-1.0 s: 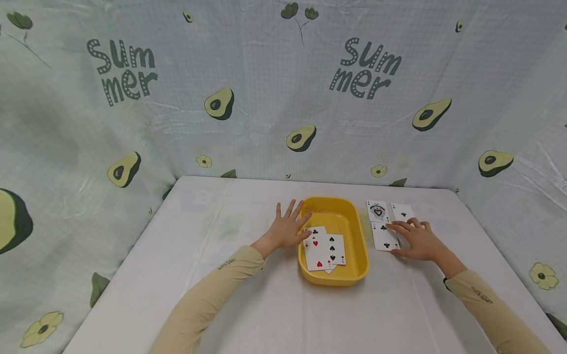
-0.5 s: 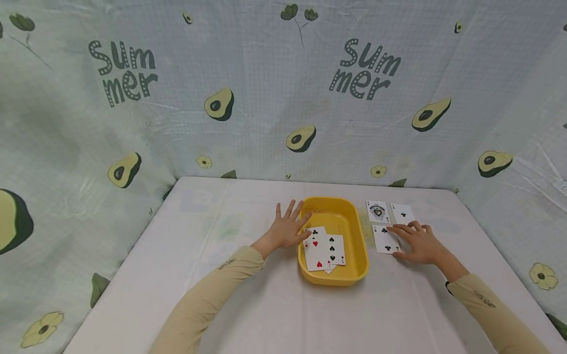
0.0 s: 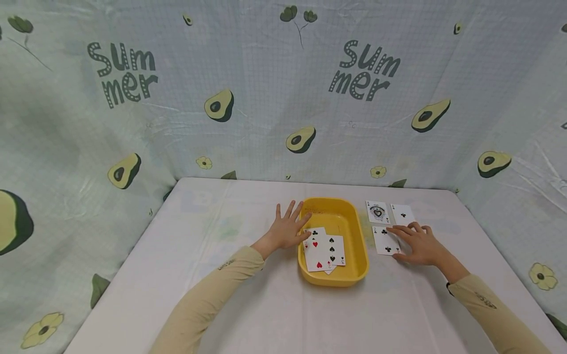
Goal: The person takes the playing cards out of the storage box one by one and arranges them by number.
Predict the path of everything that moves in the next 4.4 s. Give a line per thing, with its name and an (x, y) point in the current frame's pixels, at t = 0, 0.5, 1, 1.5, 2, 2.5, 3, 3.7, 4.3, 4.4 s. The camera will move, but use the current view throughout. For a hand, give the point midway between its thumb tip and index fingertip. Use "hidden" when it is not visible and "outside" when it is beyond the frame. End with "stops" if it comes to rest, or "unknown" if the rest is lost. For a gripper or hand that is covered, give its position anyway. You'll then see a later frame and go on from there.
right hand: (386, 242) (387, 241) (383, 232) (369, 234) (345, 241) (329, 249) (321, 256) stops

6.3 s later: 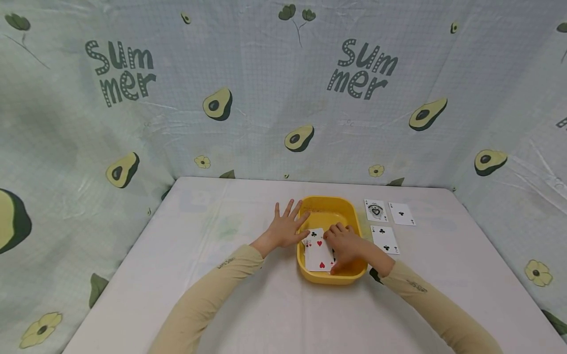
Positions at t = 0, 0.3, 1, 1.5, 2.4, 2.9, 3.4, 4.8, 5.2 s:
two of hearts playing card: (320, 255) (325, 254) (336, 246) (346, 242) (372, 238) (390, 238) (404, 236) (413, 242) (413, 243)
right hand: (322, 255) (326, 254) (338, 245) (349, 242) (375, 240) (394, 241) (407, 239) (414, 244) (415, 244)

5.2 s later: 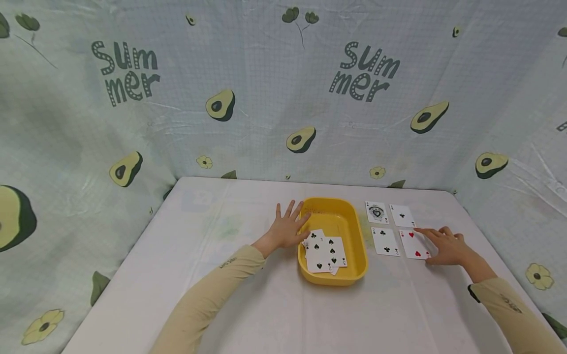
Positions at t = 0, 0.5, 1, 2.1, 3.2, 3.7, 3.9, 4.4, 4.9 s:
right hand: (415, 246) (415, 247) (414, 238) (368, 241) (329, 250) (322, 258) (320, 260) stops

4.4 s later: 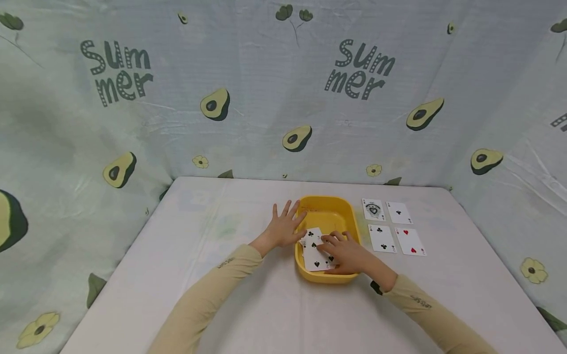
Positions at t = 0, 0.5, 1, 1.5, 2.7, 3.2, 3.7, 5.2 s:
two of spades playing card: (315, 255) (316, 256) (317, 255) (318, 253) (348, 237) (376, 233) (407, 229) (439, 236)
right hand: (316, 260) (316, 262) (316, 256) (317, 254) (351, 241) (380, 239) (411, 235) (441, 239)

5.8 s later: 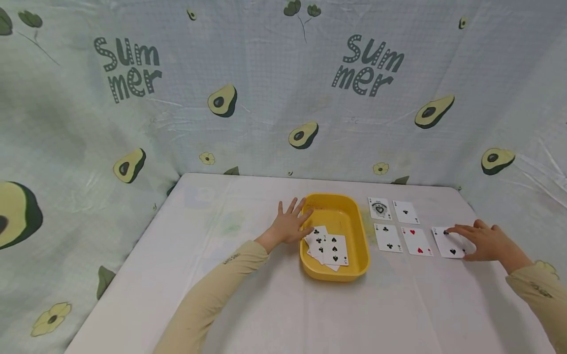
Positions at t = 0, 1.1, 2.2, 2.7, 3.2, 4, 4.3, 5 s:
right hand: (451, 247) (450, 249) (418, 234) (399, 233) (374, 236) (344, 243) (335, 248) (331, 253)

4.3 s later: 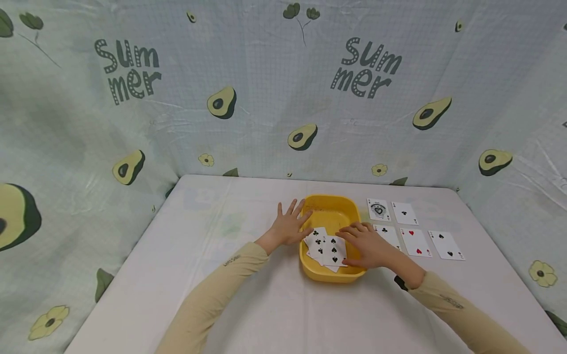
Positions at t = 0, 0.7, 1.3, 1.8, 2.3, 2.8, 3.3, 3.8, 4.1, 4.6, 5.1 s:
three of spades playing card: (334, 251) (334, 249) (334, 250) (334, 251) (337, 247) (342, 241) (359, 239) (380, 248) (389, 256) (393, 268) (396, 274)
right hand: (335, 249) (331, 254) (330, 253) (331, 252) (334, 248) (344, 241) (362, 240) (383, 250) (390, 258) (394, 270) (397, 275)

